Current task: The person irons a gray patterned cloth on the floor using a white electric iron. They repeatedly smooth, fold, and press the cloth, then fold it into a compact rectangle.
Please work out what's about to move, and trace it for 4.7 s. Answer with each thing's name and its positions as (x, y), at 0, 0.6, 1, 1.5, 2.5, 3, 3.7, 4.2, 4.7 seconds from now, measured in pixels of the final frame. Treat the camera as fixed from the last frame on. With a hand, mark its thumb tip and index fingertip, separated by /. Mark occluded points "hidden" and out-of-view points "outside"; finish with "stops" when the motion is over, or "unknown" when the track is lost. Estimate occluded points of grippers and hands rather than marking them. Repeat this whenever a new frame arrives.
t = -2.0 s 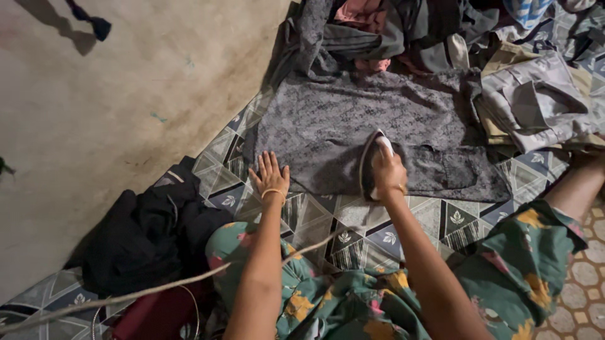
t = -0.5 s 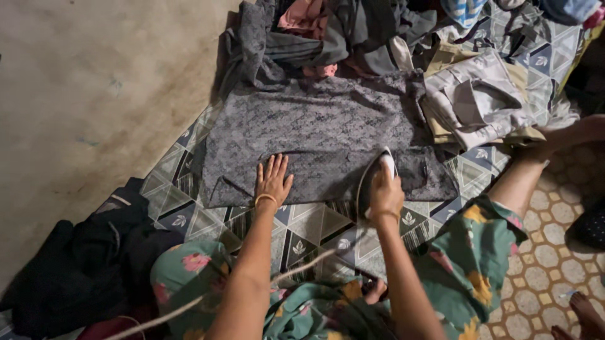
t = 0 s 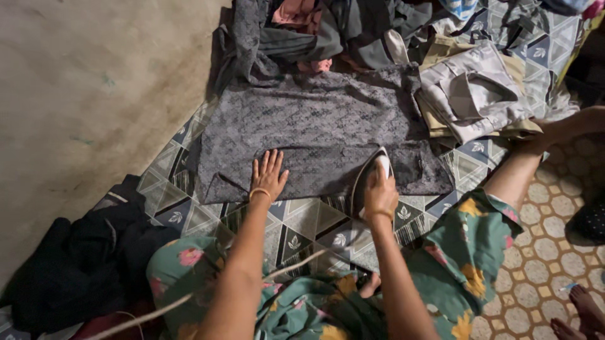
white and black electric iron: (372, 183) (403, 193) (403, 192) (403, 194) (388, 195) (343, 187) (378, 176) (383, 189) (391, 186)
left hand: (287, 173)/(280, 152) (381, 153)/(380, 146) (380, 172)/(383, 166) (392, 168)/(393, 157) (392, 137)/(392, 130) (267, 175)/(252, 157) (265, 176)/(250, 158) stops
right hand: (372, 174)/(377, 162) (412, 195)/(422, 183) (412, 193)/(423, 185) (411, 193)/(420, 184) (389, 190)/(397, 177) (346, 182)/(348, 165) (380, 164)/(387, 153) (380, 183)/(391, 170) (394, 170)/(403, 161)

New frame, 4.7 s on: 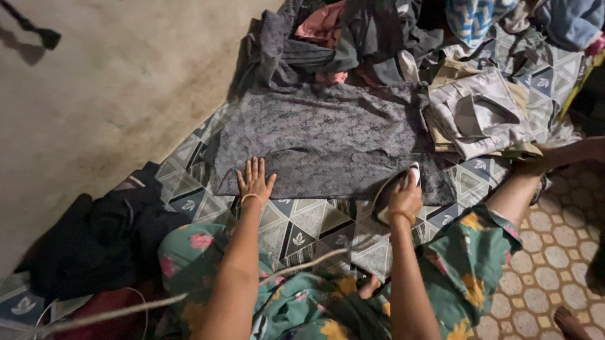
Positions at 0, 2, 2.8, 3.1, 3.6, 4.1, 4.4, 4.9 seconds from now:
white and black electric iron: (397, 195) (131, 174) stops
gray patterned shirt: (331, 142) (331, 142) (324, 147) (321, 151) (323, 171) stops
left hand: (275, 175)/(261, 157) (197, 184)/(199, 185) (223, 178)/(209, 178) (219, 181)/(213, 180) (211, 204)/(196, 198) (302, 205)/(297, 184) (282, 162)/(280, 160) (268, 125)/(258, 112)
right hand: (401, 179)/(410, 171) (383, 213)/(387, 197) (432, 188)/(437, 197) (438, 195)/(441, 197) (443, 220)/(459, 225) (341, 213)/(347, 191) (374, 170)/(382, 161) (383, 129)/(391, 111)

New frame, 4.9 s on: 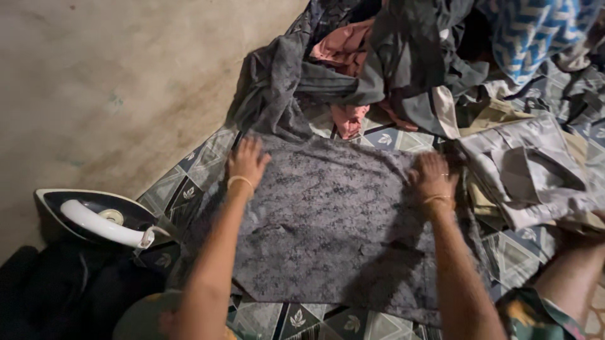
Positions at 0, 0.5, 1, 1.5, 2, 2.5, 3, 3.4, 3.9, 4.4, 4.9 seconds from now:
gray patterned shirt: (336, 225) (344, 228) (333, 259) (330, 264) (330, 251) (329, 238) (330, 241) (337, 238) stops
left hand: (270, 158)/(260, 141) (262, 128)/(251, 124) (240, 186)/(218, 185) (226, 200)/(216, 201) (224, 210)/(220, 189) (236, 184)/(231, 169) (228, 183)/(224, 174) (226, 183)/(220, 175) (225, 183)/(214, 175) (278, 208)/(273, 187) (274, 227)/(269, 201)
right hand: (406, 173)/(419, 153) (442, 164)/(438, 161) (462, 234)/(462, 230) (457, 258)/(462, 253) (462, 237)/(475, 235) (393, 208)/(390, 191) (451, 222)/(449, 196) (479, 216)/(481, 203) (477, 195)/(480, 200) (473, 223)/(489, 227) (396, 229)/(411, 210)

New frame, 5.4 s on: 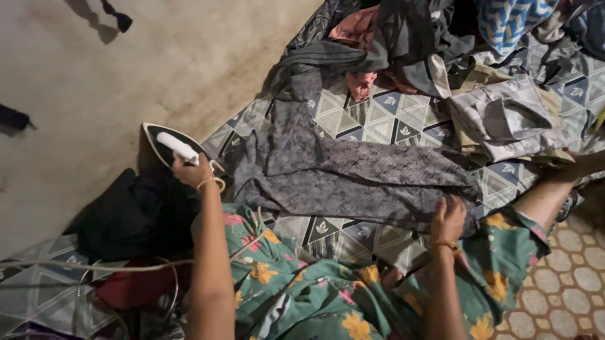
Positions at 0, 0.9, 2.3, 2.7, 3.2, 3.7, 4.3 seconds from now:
white and black electric iron: (176, 149) (271, 132) (371, 213) (373, 209) (345, 169) (360, 154) (411, 175)
left hand: (202, 151)/(180, 154) (291, 163)/(277, 148) (265, 180)/(256, 180) (244, 180)/(230, 164) (306, 164)/(303, 148) (310, 172)/(298, 154) (312, 175)/(299, 156)
right hand: (440, 198)/(452, 194) (378, 211)/(377, 202) (370, 212)/(389, 193) (371, 207)/(391, 189) (346, 164)/(356, 152) (364, 139)/(362, 132) (418, 159)/(419, 152)

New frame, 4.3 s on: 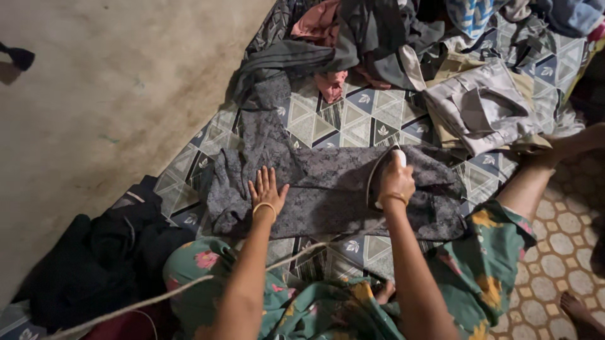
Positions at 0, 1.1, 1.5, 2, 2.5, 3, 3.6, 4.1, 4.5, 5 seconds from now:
white and black electric iron: (388, 178) (420, 170) (398, 206) (269, 186) (145, 189) (134, 185) (133, 193) stops
left hand: (286, 186)/(270, 168) (289, 186)/(270, 168) (291, 192)/(274, 175) (291, 194)/(289, 185) (177, 188)/(162, 186) (156, 180)/(143, 183) (262, 161)/(256, 155) (260, 147)/(253, 147) (260, 140)/(256, 141) (261, 180)/(255, 180)
right hand: (393, 160)/(393, 152) (427, 147)/(429, 148) (402, 175)/(404, 175) (281, 215)/(293, 179) (312, 232)/(318, 202) (322, 234)/(323, 216) (333, 223)/(342, 228) (335, 221)/(343, 226) (336, 221)/(344, 226) (331, 209)/(337, 212)

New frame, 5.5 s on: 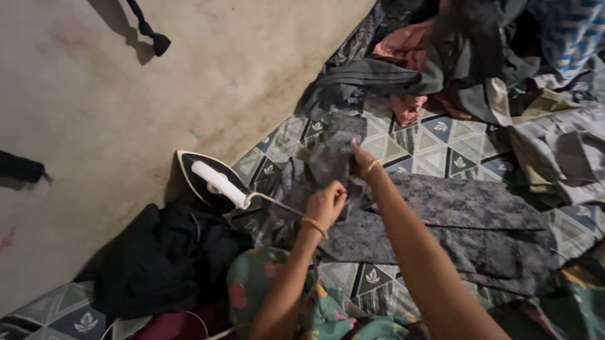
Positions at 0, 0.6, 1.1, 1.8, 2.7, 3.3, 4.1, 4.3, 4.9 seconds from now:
white and black electric iron: (214, 181) (214, 181) (214, 181) (214, 181) (214, 181) (213, 185) (347, 217) (375, 228) (350, 211)
gray patterned shirt: (411, 219) (406, 212) (403, 220) (399, 221) (405, 223) stops
left hand: (345, 195)/(341, 192) (340, 206)/(341, 204) (332, 218)/(335, 219) (316, 185)/(308, 184) (359, 209)/(349, 186) (241, 188)/(218, 192) (349, 207)/(347, 199) (375, 200)/(377, 203) (312, 209)/(312, 194)
right hand: (351, 135)/(342, 154) (483, 146)/(475, 145) (485, 200)/(481, 204) (487, 214)/(473, 217) (459, 213)/(477, 198) (503, 252)/(499, 242) (406, 257)/(404, 240) (389, 245)/(397, 226) (345, 212)/(345, 189)

